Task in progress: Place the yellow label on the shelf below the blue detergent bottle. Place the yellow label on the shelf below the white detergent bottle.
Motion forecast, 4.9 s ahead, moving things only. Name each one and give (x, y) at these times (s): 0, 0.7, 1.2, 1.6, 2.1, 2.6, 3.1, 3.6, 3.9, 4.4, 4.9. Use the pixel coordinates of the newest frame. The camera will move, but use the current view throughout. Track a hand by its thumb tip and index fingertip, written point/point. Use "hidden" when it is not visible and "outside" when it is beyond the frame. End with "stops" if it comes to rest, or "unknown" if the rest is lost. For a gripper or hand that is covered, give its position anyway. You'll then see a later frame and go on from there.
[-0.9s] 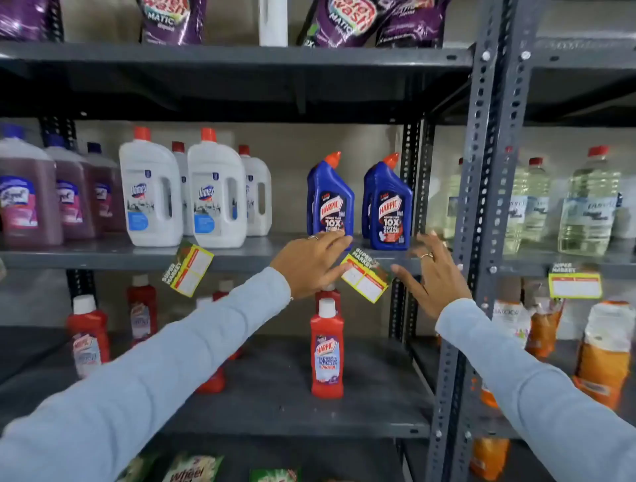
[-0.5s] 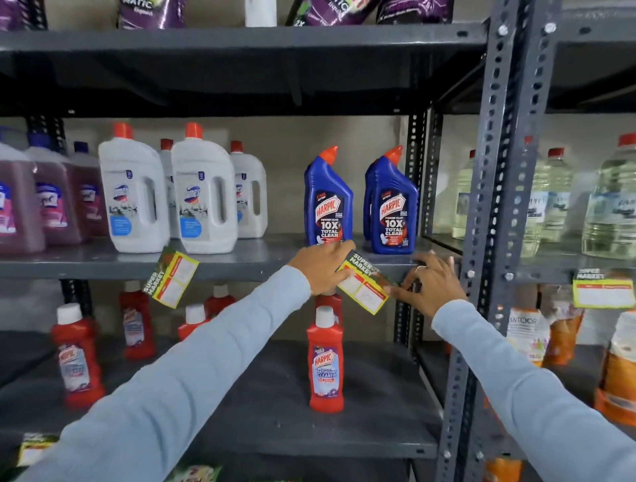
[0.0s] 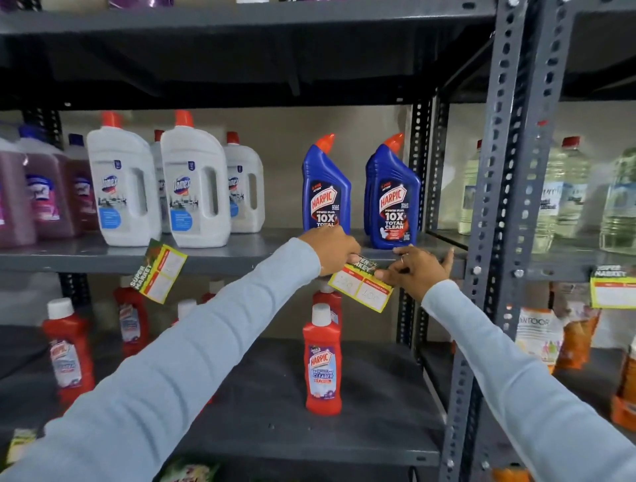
yellow price label: (159, 271) (159, 271) (159, 271) (159, 271) (159, 271) (155, 277) (157, 279) (147, 292) (145, 282) stops
left hand: (351, 258)/(348, 259) (351, 274)/(346, 274) (353, 261)/(342, 258) (324, 264)/(321, 271) (99, 269)/(98, 274) (129, 267)/(128, 277) (127, 267)/(129, 276) (122, 275)/(123, 277) (126, 261)/(121, 266) (128, 260)/(87, 264) (70, 270)/(56, 260)
right hand: (378, 267)/(388, 276) (378, 267)/(386, 273) (379, 258)/(401, 266) (403, 263)/(404, 252) (167, 258)/(187, 235) (134, 249)/(151, 248) (142, 255)/(158, 248) (146, 276)/(157, 271) (135, 263)/(163, 263) (148, 255)/(165, 256) (149, 263)/(141, 249)

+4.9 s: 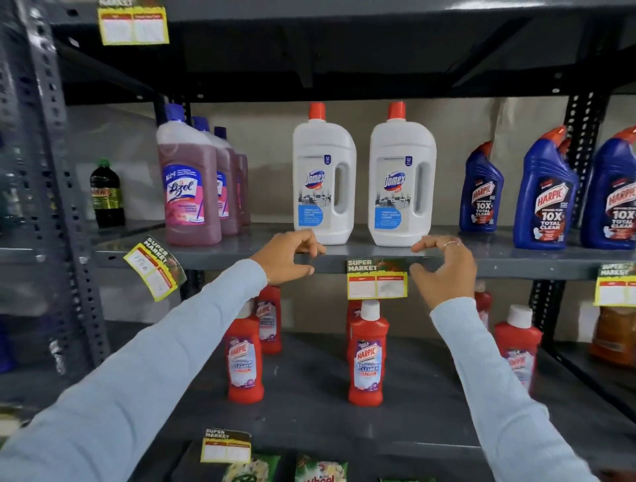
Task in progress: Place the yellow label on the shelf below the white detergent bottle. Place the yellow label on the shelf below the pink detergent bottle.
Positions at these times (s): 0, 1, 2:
left hand: (309, 270)/(308, 260) (147, 248)/(140, 258) (147, 254)/(151, 264)
right hand: (413, 264)/(413, 250) (177, 269)/(190, 271) (169, 254)/(186, 263)

